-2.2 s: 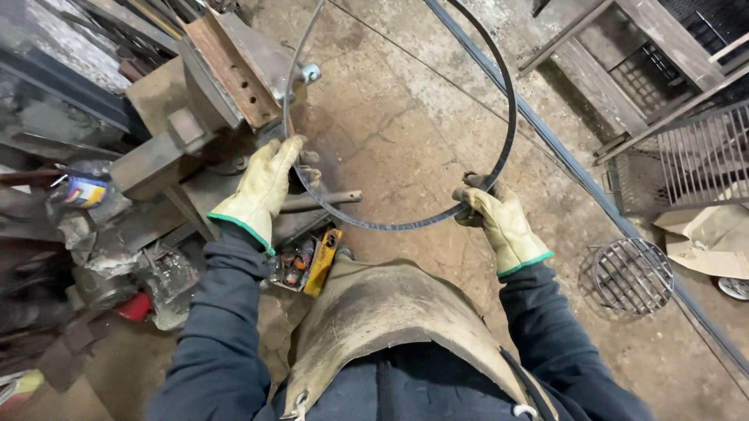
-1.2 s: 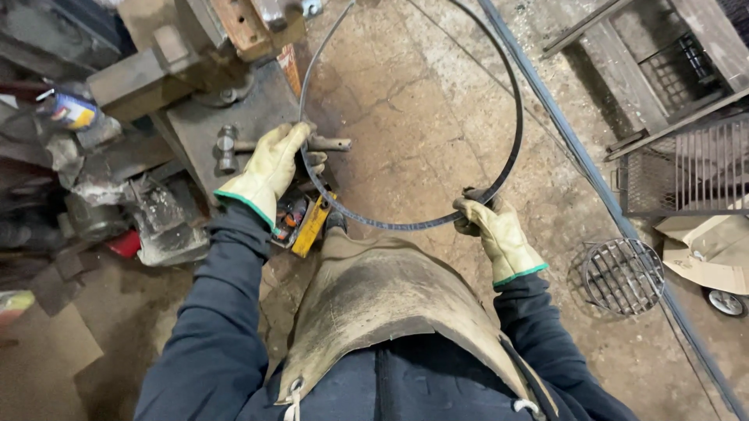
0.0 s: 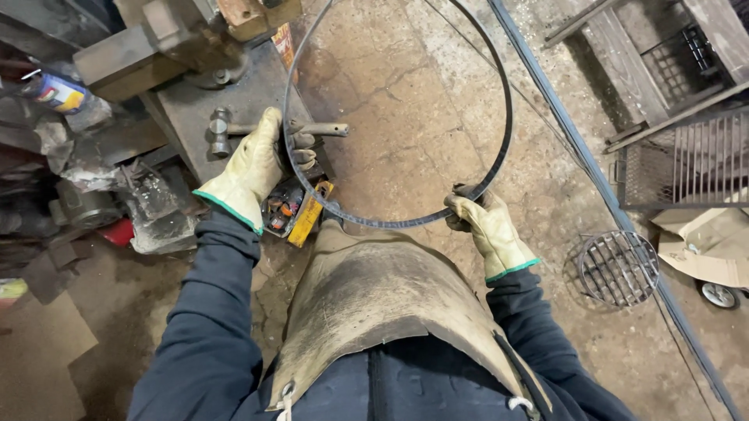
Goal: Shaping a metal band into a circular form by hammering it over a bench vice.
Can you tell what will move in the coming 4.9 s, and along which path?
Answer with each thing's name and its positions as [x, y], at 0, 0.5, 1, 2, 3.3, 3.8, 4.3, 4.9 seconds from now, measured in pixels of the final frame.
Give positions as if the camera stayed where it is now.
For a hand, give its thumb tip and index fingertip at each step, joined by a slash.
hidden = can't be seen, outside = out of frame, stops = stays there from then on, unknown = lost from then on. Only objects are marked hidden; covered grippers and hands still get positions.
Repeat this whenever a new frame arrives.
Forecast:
left hand: [267, 111]/[299, 128] [267, 109]/[299, 126] [289, 121]/[302, 127] [292, 126]/[295, 125] [260, 114]/[308, 137] stops

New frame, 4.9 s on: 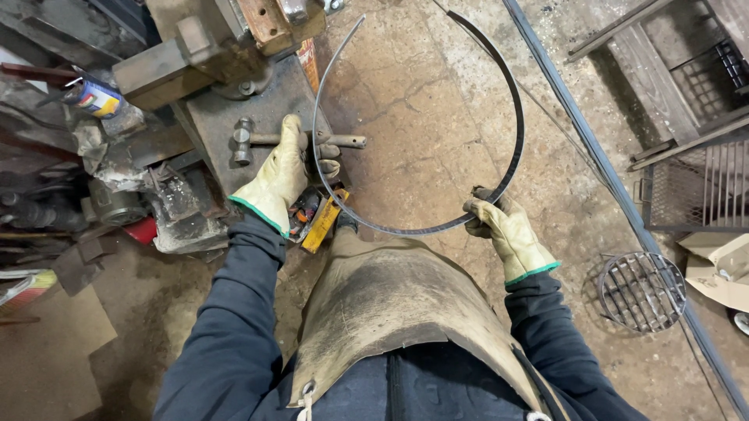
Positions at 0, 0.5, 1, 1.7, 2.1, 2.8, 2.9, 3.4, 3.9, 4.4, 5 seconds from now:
curved metal band: [415, 233] [410, 229] [397, 230] [391, 236] [387, 235] [384, 233] [384, 233] [380, 231] [377, 232] stops
left hand: [286, 117]/[326, 140] [292, 123]/[312, 135] [280, 130]/[280, 119] [269, 126]/[280, 130] [257, 122]/[281, 128] [247, 117]/[281, 131] [245, 116]/[281, 131] [240, 115]/[275, 126] [234, 116]/[274, 129] [232, 120]/[274, 132] [211, 121]/[259, 133]
right hand: [484, 197]/[478, 190] [477, 196]/[475, 186] [493, 170]/[475, 169] [496, 153]/[475, 155] [494, 151]/[472, 155] [494, 147]/[471, 152] [495, 146]/[470, 151] [501, 152]/[481, 143] [499, 159]/[481, 140] [497, 140]/[466, 149] [475, 142]/[458, 145]

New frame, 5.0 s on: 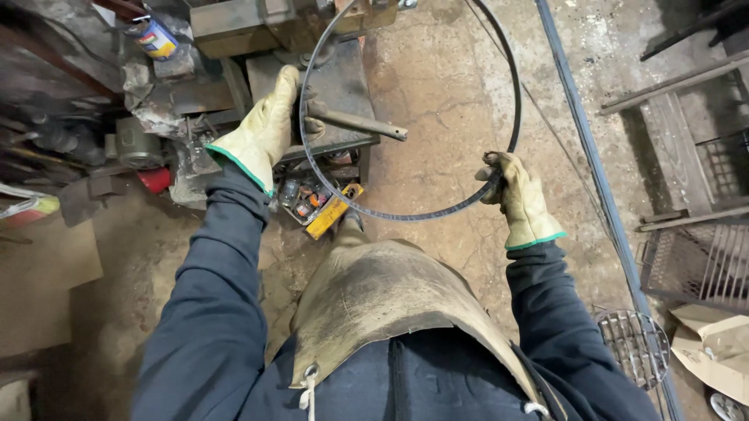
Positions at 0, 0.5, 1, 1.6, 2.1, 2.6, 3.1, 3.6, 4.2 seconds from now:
curved metal band: [400, 218] [435, 191] [442, 19] [312, 14] [309, 0] outside outside outside outside
ball-peen hammer: [331, 117] [331, 117] [341, 148] [348, 170] [469, 134] [488, 63] [452, 72] [492, 61] [454, 79]
left hand: [285, 71]/[316, 97] [235, 62]/[232, 26] outside outside outside outside outside outside outside
right hand: [515, 155]/[494, 156] [576, 114]/[555, 132] [360, 131]/[362, 51] [388, 200]/[398, 186] [452, 174]/[452, 169] [469, 123]/[472, 118] [462, 121]/[464, 133] [473, 124]/[471, 132] [453, 134]/[462, 149]

